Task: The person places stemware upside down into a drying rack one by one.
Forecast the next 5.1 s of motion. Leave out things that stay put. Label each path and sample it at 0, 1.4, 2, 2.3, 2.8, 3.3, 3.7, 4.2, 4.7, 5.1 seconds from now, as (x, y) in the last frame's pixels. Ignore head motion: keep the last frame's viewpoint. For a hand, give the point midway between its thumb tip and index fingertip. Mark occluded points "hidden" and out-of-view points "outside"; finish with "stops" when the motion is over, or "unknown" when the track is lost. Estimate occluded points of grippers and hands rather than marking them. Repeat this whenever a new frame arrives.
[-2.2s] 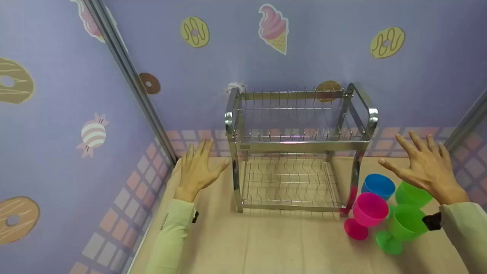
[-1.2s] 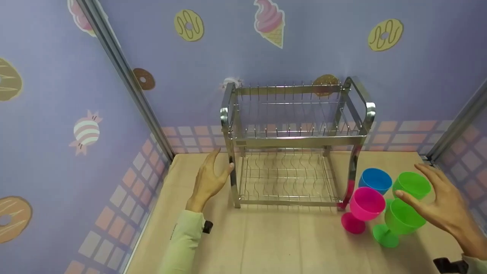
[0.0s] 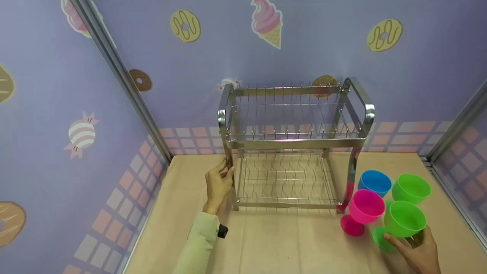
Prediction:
green plastic goblet: (400, 223) (400, 205) (368, 192) (351, 186) (324, 187) (315, 188) (314, 189) (314, 179) (318, 182) (319, 182)
left hand: (229, 160) (226, 160) (240, 166) (258, 173) (288, 178) (300, 182) (298, 184) (291, 178) (294, 181) (294, 181)
right hand: (394, 220) (395, 203) (365, 191) (348, 185) (322, 185) (311, 187) (309, 186) (319, 194) (321, 180) (322, 174)

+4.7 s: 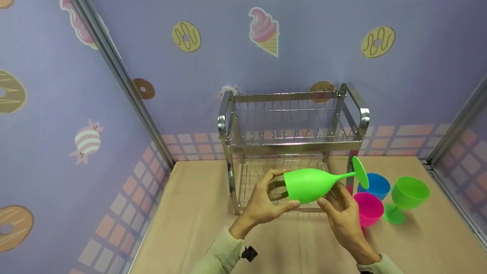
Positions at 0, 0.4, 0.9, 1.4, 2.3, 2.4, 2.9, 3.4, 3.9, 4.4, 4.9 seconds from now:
green plastic goblet: (315, 184) (315, 184) (328, 152) (328, 116) (329, 93) (329, 95) (330, 102) stops
left hand: (292, 184) (292, 184) (258, 168) (230, 168) stops
right hand: (319, 183) (319, 177) (329, 147) (324, 109) (324, 85) (324, 86) (325, 94) (327, 95) (328, 94) (339, 91) (357, 124)

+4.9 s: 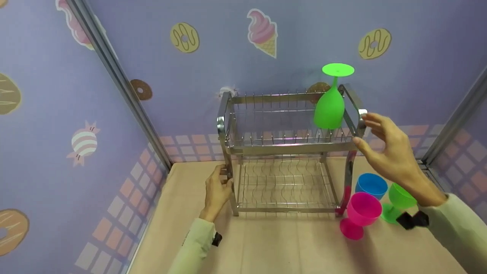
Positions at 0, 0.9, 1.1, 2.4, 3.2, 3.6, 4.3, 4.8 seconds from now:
pink plastic goblet: (361, 212) (361, 212) (361, 212) (362, 211) (359, 193) (339, 187) (316, 191) (312, 189)
left hand: (228, 170) (229, 170) (229, 170) (229, 171) (238, 173) (264, 180) (296, 189) (296, 188)
right hand: (356, 125) (370, 192) (371, 200) (358, 208) (357, 191) (339, 186) (314, 191) (313, 190)

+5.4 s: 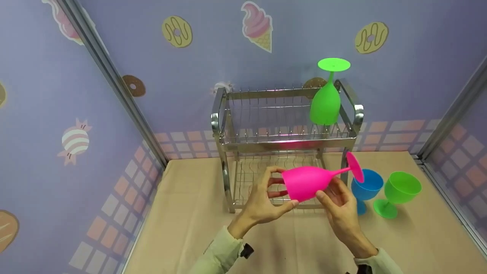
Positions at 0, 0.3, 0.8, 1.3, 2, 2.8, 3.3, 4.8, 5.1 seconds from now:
pink plastic goblet: (313, 181) (313, 181) (314, 154) (306, 111) (298, 95) (295, 101) stops
left hand: (289, 183) (289, 183) (255, 170) (226, 167) stops
right hand: (317, 180) (315, 176) (318, 144) (305, 101) (294, 86) (292, 93) (291, 95) (339, 93) (369, 110)

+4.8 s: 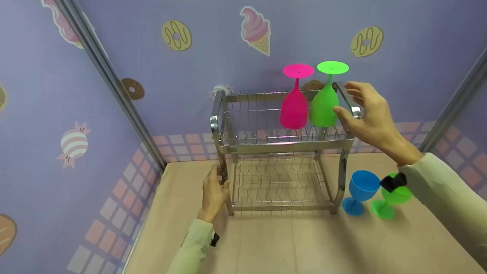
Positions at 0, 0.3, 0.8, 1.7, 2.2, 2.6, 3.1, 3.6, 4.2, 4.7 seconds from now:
green plastic goblet: (396, 194) (396, 194) (396, 194) (395, 191) (408, 176) (391, 169) (357, 178) (322, 189) (311, 190) (308, 182)
left hand: (224, 171) (224, 172) (223, 173) (224, 173) (221, 170) (238, 171) (266, 181) (290, 184) (294, 186) (284, 181)
right hand: (336, 95) (366, 112) (402, 150) (391, 190) (401, 176) (389, 171) (354, 178) (320, 186) (310, 190) (314, 194)

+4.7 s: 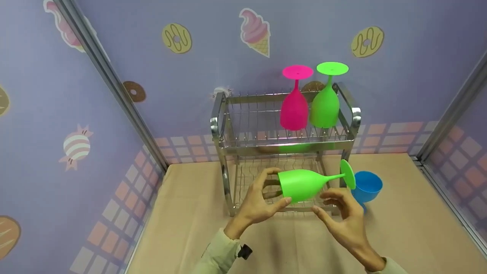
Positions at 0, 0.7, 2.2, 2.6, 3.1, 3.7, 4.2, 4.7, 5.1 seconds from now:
green plastic goblet: (307, 184) (314, 184) (262, 99) (259, 106) (262, 107) stops
left hand: (284, 183) (286, 181) (224, 172) stops
right hand: (315, 196) (315, 177) (258, 90) (256, 96) (259, 96) (275, 94) (319, 102) (369, 134) (376, 165)

